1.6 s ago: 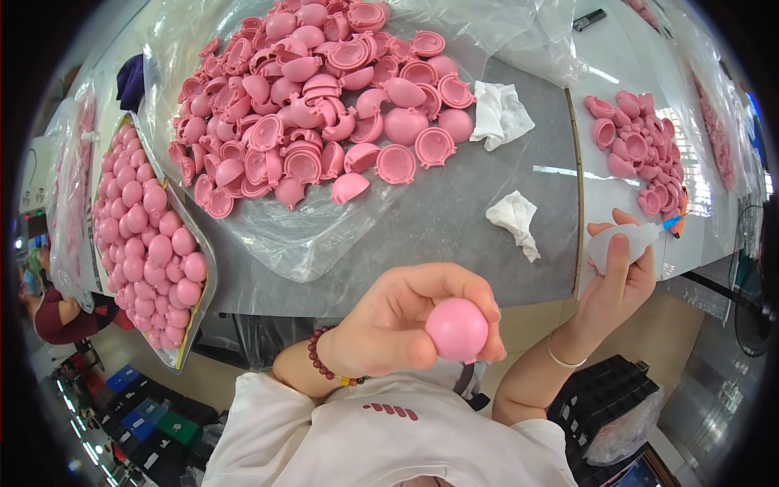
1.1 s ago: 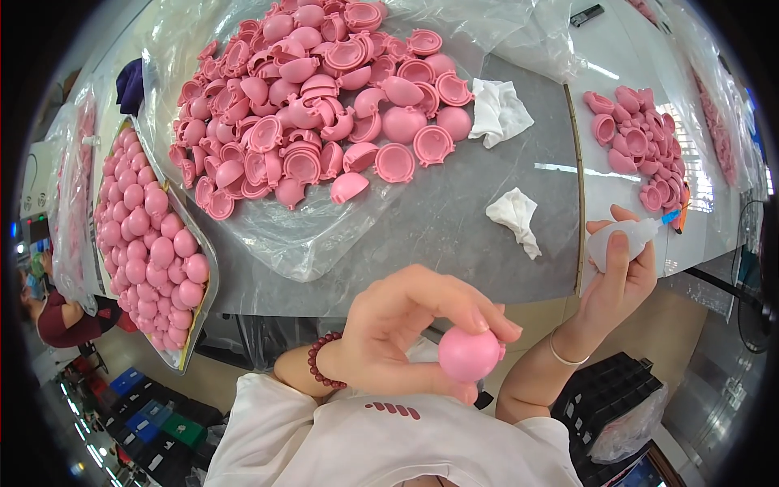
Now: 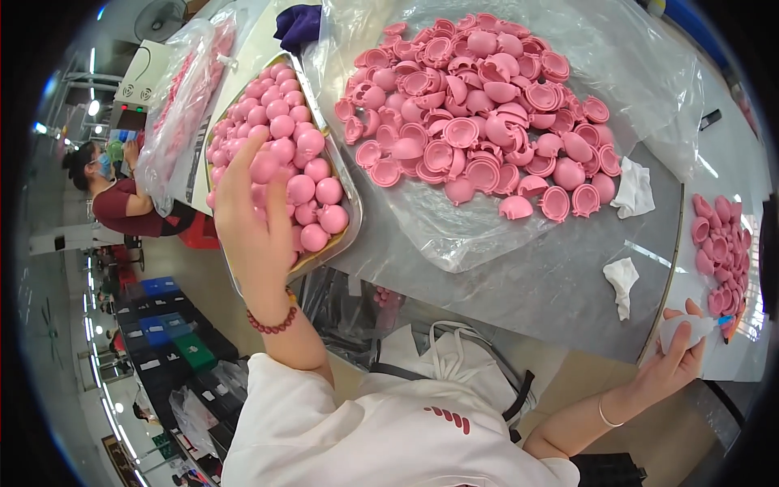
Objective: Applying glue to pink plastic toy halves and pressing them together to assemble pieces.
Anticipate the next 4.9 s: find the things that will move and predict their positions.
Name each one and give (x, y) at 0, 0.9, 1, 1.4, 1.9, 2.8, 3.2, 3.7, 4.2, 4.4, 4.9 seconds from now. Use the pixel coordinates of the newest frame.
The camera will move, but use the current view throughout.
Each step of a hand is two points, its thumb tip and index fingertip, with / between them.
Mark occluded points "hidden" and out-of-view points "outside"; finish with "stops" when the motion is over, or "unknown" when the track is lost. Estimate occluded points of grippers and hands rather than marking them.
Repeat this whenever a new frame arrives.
white glue bottle with blue nozzle: (688, 330) (636, 370) (637, 378) (666, 372) (642, 419) (648, 412) (682, 283) (650, 253) stops
pink plastic toy half: (385, 172) (562, 345) (568, 351) (573, 349) (573, 345) (564, 339) (568, 339) (534, 335) (557, 346) (569, 348) (579, 353)
pink plastic toy half: hidden hidden hidden hidden hidden hidden hidden (719, 301) (679, 307) (672, 310) (638, 364)
left hand: (286, 172)/(281, 141) (568, 380)/(575, 338) (573, 385)/(585, 343) (568, 373)/(608, 321) (569, 370)/(587, 313) (562, 376)/(576, 314) (573, 350)/(586, 293) (549, 356)/(575, 299) (556, 367)/(590, 307) (569, 368)/(587, 306) (569, 377)/(596, 324)
right hand: (688, 325)/(690, 306) (611, 389)/(613, 340) (614, 391)/(619, 345) (677, 406)/(675, 338) (609, 481)/(643, 385) (625, 465)/(651, 376) (672, 297)/(699, 280) (709, 312)/(727, 301) (682, 316)/(689, 299) (671, 328)/(684, 307) (632, 351)/(656, 336)

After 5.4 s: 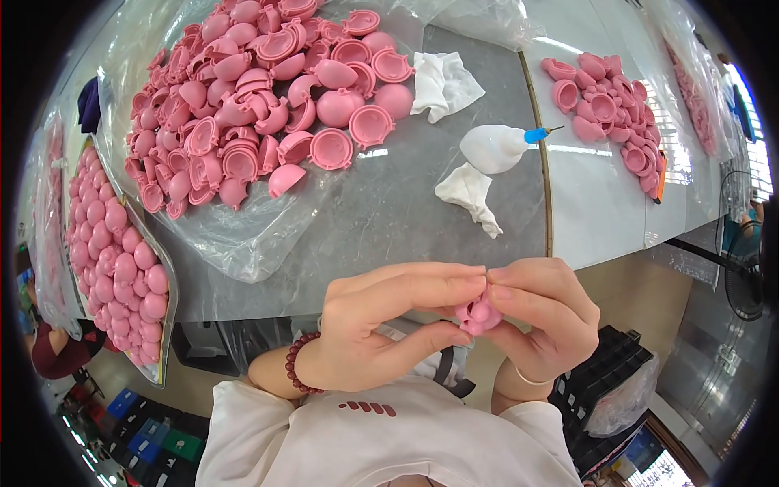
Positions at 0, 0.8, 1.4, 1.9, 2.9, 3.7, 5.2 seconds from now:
white glue bottle with blue nozzle: (495, 147) (495, 147) (588, 198) (588, 205) (527, 326) (570, 373) (529, 154)
pink plastic toy half: (469, 313) (434, 320) (399, 314) (94, 264) hidden hidden hidden
pink plastic toy half: (484, 312) (441, 332) (399, 317) (96, 265) hidden hidden hidden
pink plastic toy half: hidden hidden hidden hidden (422, 311) (450, 290) (437, 285)
left hand: (455, 337)/(469, 284) (441, 381)/(446, 300) (371, 349)/(430, 282) (121, 262)/(96, 248) (441, 353)/(433, 279) (437, 327)/(430, 242) (404, 317)/(424, 231)
right hand: (470, 319)/(495, 291) (480, 179)/(531, 128) (586, 187)/(583, 168) (587, 197)/(581, 174) (544, 377)/(489, 290) (562, 456)/(545, 326) (522, 177)/(549, 145)

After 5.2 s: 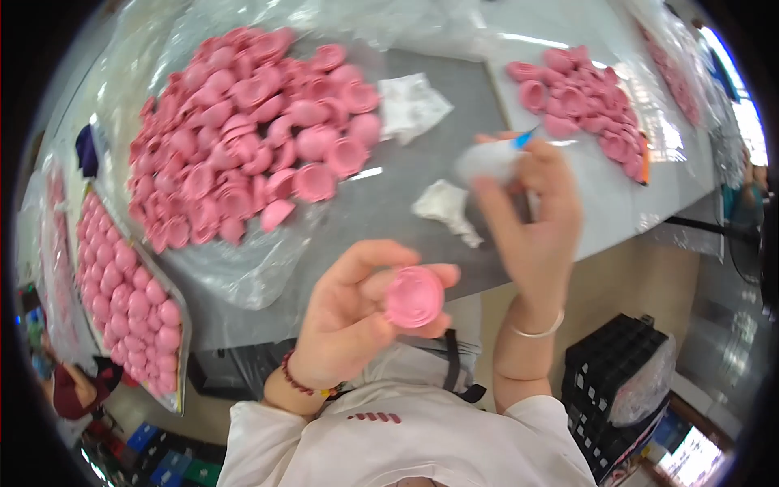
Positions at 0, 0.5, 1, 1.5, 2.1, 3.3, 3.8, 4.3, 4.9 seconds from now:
white glue bottle with blue nozzle: (489, 162) (470, 165) (470, 165) (470, 165) (470, 165) (549, 185) (547, 190) stops
pink plastic toy half: (414, 297) (404, 312) (406, 315) (446, 317) (437, 302) (354, 312) (322, 348) (103, 295) hidden
pink plastic toy half: hidden hidden (578, 196) (465, 317) (442, 318) (355, 315) (323, 350) (105, 297) hidden
left hand: (385, 328)/(399, 249) (390, 351)/(377, 273) (390, 355)/(385, 274) (439, 341)/(436, 285) (447, 354)/(440, 284) (305, 326)/(387, 282) (275, 367)/(354, 313) (127, 297)/(100, 283) (178, 247)/(169, 243)
right hand: (489, 184)/(511, 149) (628, 177)/(639, 163) (599, 191)/(595, 179) (475, 311)/(480, 288) (490, 296)/(518, 264) (549, 185)/(553, 163) (545, 188)/(548, 166) (546, 189)/(547, 169) (541, 194)/(544, 170)

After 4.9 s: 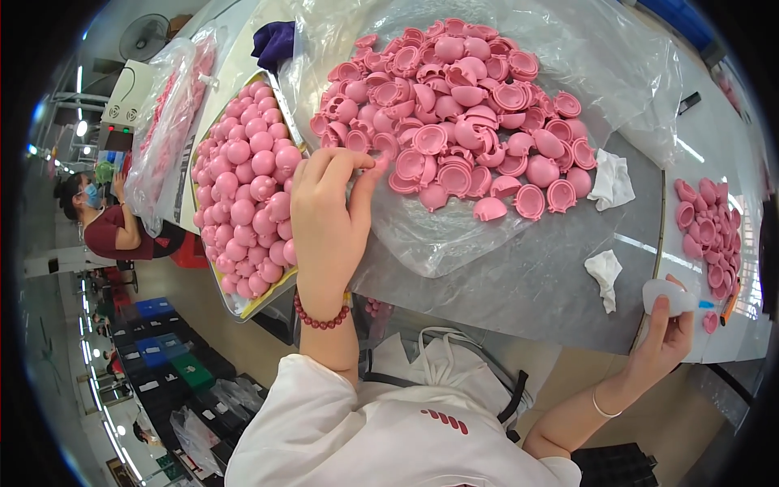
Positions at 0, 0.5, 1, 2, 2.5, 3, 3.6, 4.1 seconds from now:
white glue bottle with blue nozzle: (668, 298) (623, 362) (622, 368) (637, 411) (643, 395) (683, 349) (638, 252) (638, 252)
pink plastic toy half: (379, 163) (582, 346) (580, 327) (581, 334) (576, 331) (578, 323) (573, 331) (582, 341)
pink plastic toy half: (710, 323) (710, 323) (710, 323) (710, 323) (710, 323) (710, 323) (712, 324) (666, 308)
left hand: (373, 177)/(367, 169) (564, 360)/(568, 332) (567, 350)/(582, 296) (560, 359)/(580, 300) (553, 360)/(576, 303) (547, 346)/(577, 286) (541, 366)/(561, 307) (556, 383)/(571, 312)
right hand: (665, 298)/(673, 281) (629, 387)/(609, 341) (603, 393)/(613, 345) (609, 476)/(633, 376) (611, 458)/(639, 364) (680, 369)/(703, 323) (708, 325)/(729, 318) (663, 323)/(676, 303)

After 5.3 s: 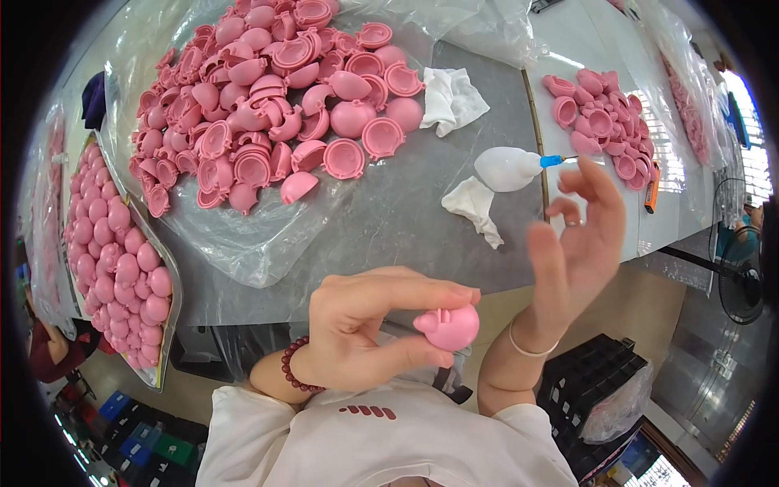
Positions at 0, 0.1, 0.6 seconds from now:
white glue bottle with blue nozzle: (508, 168) (508, 168) (587, 218)
pink plastic toy half: (447, 319) (434, 324) (390, 328)
pink plastic toy half: (452, 331) (436, 337) (375, 337)
left hand: (451, 357)/(454, 286) (440, 380)/(446, 300) (342, 334)/(426, 303)
right hand: (537, 218)/(589, 169) (497, 187)/(537, 147) (591, 213)/(587, 194)

